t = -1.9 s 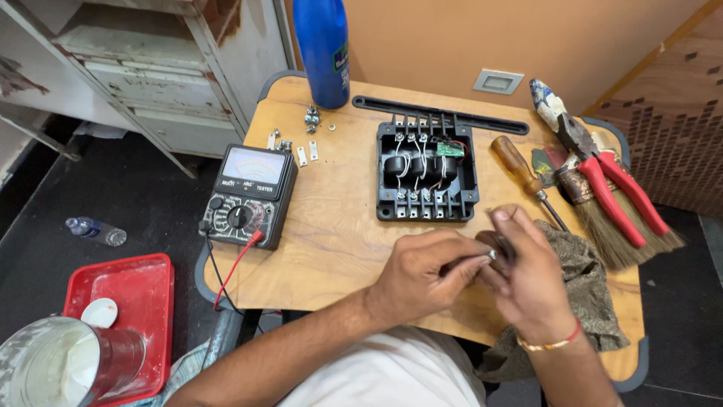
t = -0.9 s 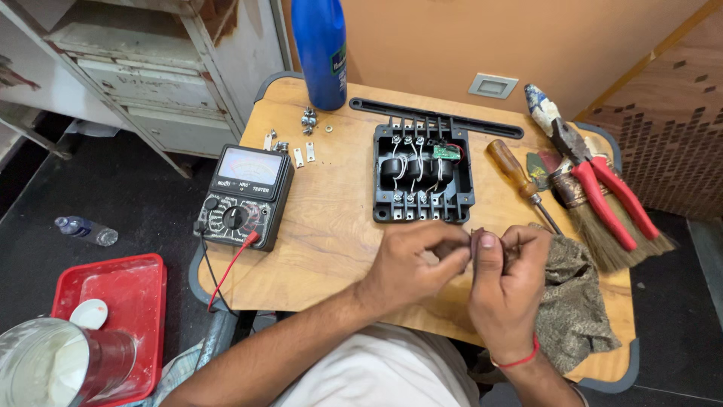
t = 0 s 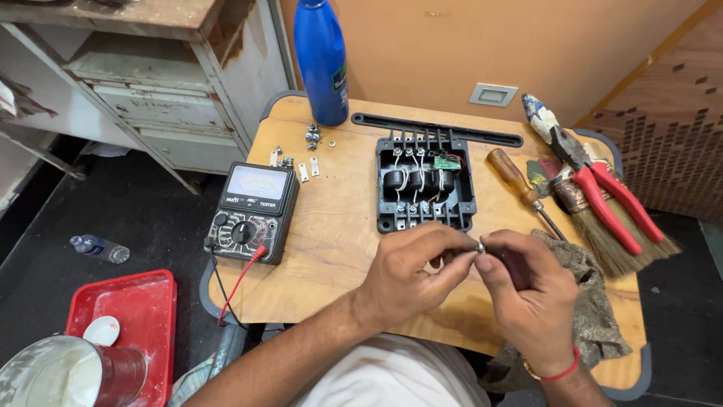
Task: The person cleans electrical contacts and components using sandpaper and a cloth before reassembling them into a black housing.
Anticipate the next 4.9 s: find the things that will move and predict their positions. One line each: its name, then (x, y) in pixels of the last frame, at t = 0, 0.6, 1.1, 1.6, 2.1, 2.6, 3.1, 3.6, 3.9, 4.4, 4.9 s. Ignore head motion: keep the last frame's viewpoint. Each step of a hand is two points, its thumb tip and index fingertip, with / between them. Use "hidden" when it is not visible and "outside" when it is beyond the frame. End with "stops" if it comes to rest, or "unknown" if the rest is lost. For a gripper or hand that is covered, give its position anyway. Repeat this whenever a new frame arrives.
dark red sandpaper piece: (512, 267) (515, 267) (511, 267) (481, 259) (485, 258) (486, 253) (472, 257) (462, 270) (473, 262) (471, 261) (481, 253)
left hand: (470, 258)/(469, 246) (468, 252)/(478, 262) (474, 264)/(484, 262) (462, 257)/(473, 252) (472, 268)/(476, 256) (473, 278)/(478, 270) (466, 269)/(470, 259) (457, 261)/(468, 251) (465, 267)/(474, 259) (468, 269)/(466, 267) (474, 274)/(463, 287)
right hand: (484, 260)/(491, 243) (487, 262)/(490, 245) (491, 247)/(493, 234) (493, 247)/(489, 226) (499, 247)/(502, 234) (501, 241)/(502, 229) (492, 243)/(502, 231) (484, 250)/(489, 254) (493, 240)/(495, 247) (494, 242)/(497, 247) (501, 236)/(505, 243)

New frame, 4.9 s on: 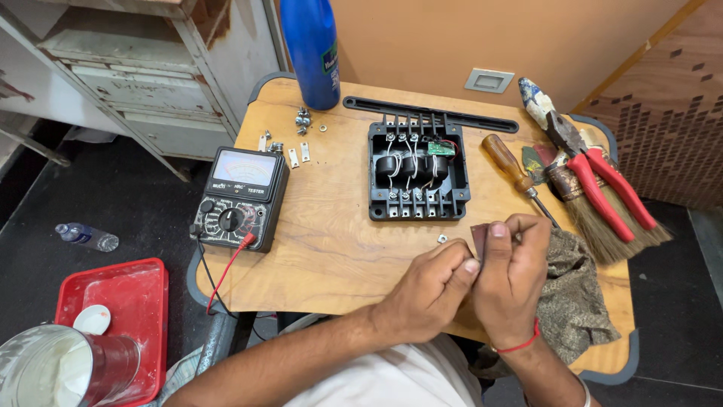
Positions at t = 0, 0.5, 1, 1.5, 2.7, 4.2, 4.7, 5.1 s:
dark red sandpaper piece: (480, 241) (465, 254) (491, 215) stops
grey-brown cloth rag: (571, 296) (571, 296) (571, 296) (537, 313) (506, 298) (487, 313) (480, 319) (478, 315)
small metal screw: hidden hidden (429, 229) (445, 240) hidden hidden hidden hidden
left hand: (472, 263)/(461, 275) (463, 250)/(458, 267) (424, 236)/(425, 240) (439, 245)/(442, 246) (457, 251)/(461, 242) (428, 289)/(435, 270) (424, 291)/(432, 272) (418, 341)/(429, 329)
right hand: (500, 224)/(504, 231) (487, 235)/(494, 239) (509, 190)/(528, 182) (545, 298)/(556, 283) (542, 242)/(536, 236) (497, 246)/(496, 244) (493, 249)/(493, 247) (490, 250)/(490, 248)

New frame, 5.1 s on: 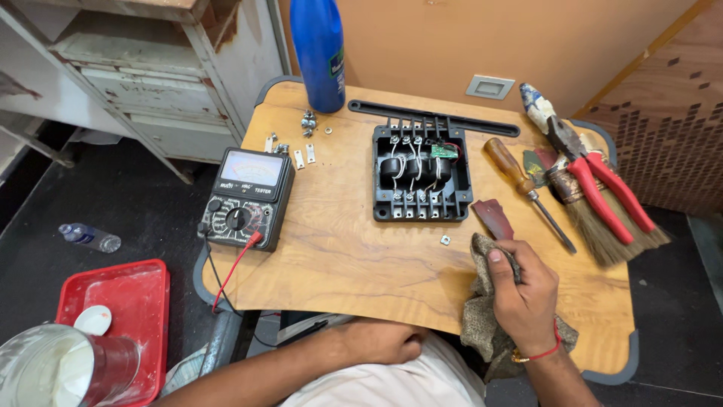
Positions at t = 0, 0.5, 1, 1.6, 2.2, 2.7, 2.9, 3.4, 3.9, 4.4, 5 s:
grey-brown cloth rag: (483, 311) (494, 312) (483, 308) (496, 312) (497, 322) (496, 324) (498, 324) (507, 333) (496, 340) (535, 322) (485, 312)
left hand: (422, 343)/(433, 330) (448, 291)/(455, 274) (466, 259)/(470, 244) (476, 265)/(484, 257) (465, 243)/(475, 260) (478, 274)/(483, 261) (469, 270)/(473, 260) (425, 249)/(421, 244) (427, 251)/(421, 239) (426, 250)/(423, 231) (450, 248)/(453, 253)
right hand: (494, 252)/(494, 250) (526, 252)/(517, 243) (479, 264)/(479, 241) (490, 260)/(497, 256) (490, 279)/(494, 260) (498, 283)/(498, 266) (498, 279)/(502, 264) (499, 253)/(504, 246) (462, 264)/(465, 249) (449, 249)/(451, 241) (504, 237)/(478, 240)

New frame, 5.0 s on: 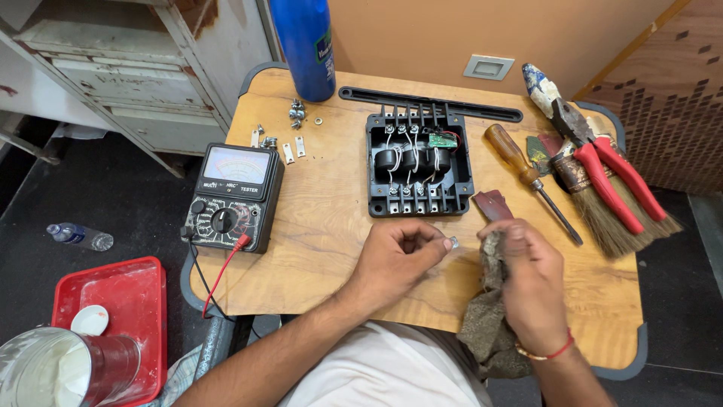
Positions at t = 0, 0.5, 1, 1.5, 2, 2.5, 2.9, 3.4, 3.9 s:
grey-brown cloth rag: (488, 317) (486, 324) (506, 344) (530, 321) (553, 277) stops
small metal screw: hidden hidden hidden (419, 235) (421, 251) (424, 267) (424, 256) (416, 243) (399, 242)
small square metal nut: (453, 242) (441, 239) (427, 236) (405, 230) (402, 238) (406, 269) (415, 257) (413, 242) (401, 240)
left hand: (449, 244)/(452, 249) (456, 255)/(461, 251) (423, 242)/(420, 239) (400, 237)/(395, 231) (391, 243)/(389, 230) (387, 256)/(399, 254) (407, 258)/(413, 254) (404, 247)/(413, 238) (389, 235)/(404, 235)
right hand: (505, 231)/(478, 234) (469, 252)/(470, 243) (505, 253)/(513, 250) (521, 225)/(535, 205) (425, 239)/(427, 227) (435, 271)/(431, 256) (432, 257)/(430, 246) (424, 249)/(422, 236) (403, 259)/(404, 227)

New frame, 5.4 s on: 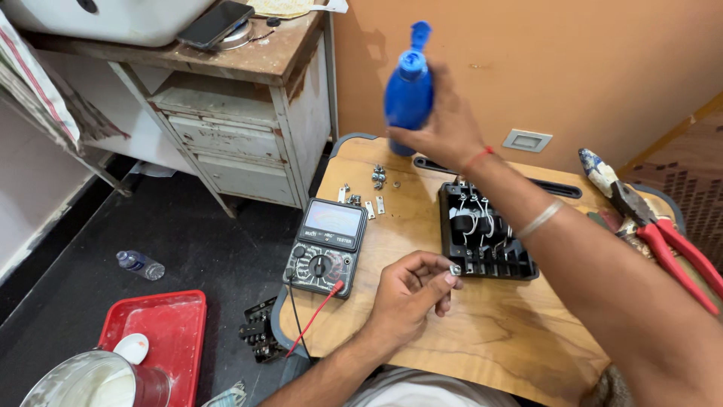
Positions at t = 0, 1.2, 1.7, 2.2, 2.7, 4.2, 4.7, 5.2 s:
blue plastic oil bottle: (408, 102) (567, 261) (570, 257) (565, 260) (566, 260) (547, 263) (523, 112) (378, 98)
small metal screw: (455, 270) (469, 284) (469, 283) (469, 286) (470, 286) (458, 282) (431, 271) (427, 260)
small square metal nut: (455, 269) (469, 284) (469, 283) (470, 284) (470, 285) (458, 282) (431, 271) (428, 260)
left hand: (450, 278)/(452, 269) (461, 292)/(468, 279) (462, 292)/(467, 278) (464, 295)/(470, 280) (466, 295)/(472, 282) (452, 285)/(462, 279) (424, 270)/(439, 283) (417, 252)/(427, 277)
right hand: (390, 133)/(420, 59) (553, 288)/(497, 245) (549, 281)/(498, 245) (553, 282)/(489, 248) (553, 277)/(497, 253) (537, 279)/(535, 222) (493, 148)/(554, 53) (363, 120)/(388, 59)

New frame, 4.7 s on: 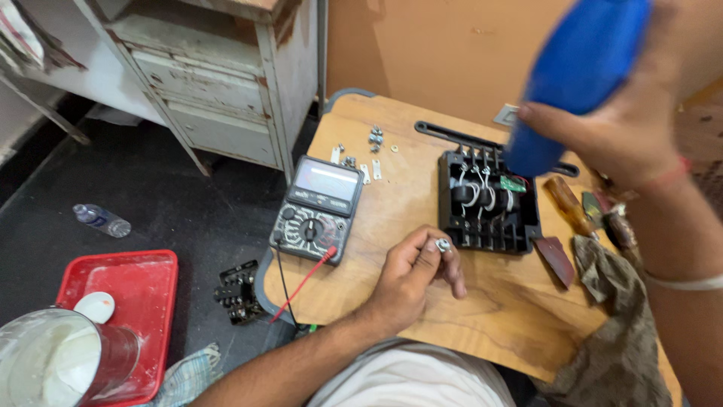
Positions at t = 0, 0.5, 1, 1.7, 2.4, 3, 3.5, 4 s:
grey-brown cloth rag: (610, 339) (610, 339) (610, 339) (610, 339) (610, 339) (610, 339) (693, 372) (640, 373)
blue plastic oil bottle: (576, 74) (399, 48) (406, 62) stops
small metal screw: (443, 244) (440, 232) (447, 224) (525, 264) (535, 270) (544, 276) (566, 296) hidden
small square metal nut: (443, 244) (440, 232) (447, 224) (525, 262) (536, 269) (544, 275) (566, 295) hidden
left hand: (436, 243)/(449, 257) (430, 223)/(437, 250) (436, 227)/(453, 235) (510, 267)/(521, 262) (527, 281)/(532, 278) (538, 286)/(540, 282) (559, 302)/(565, 298) (558, 311)/(577, 310)
right hand: (528, 115)/(624, 3) (378, 74)/(414, 2) (450, 118)/(468, 75) (541, 274)/(545, 257) (557, 295)/(550, 266) (617, 299)/(652, 302) (664, 330)/(679, 314) (602, 316)/(616, 306)

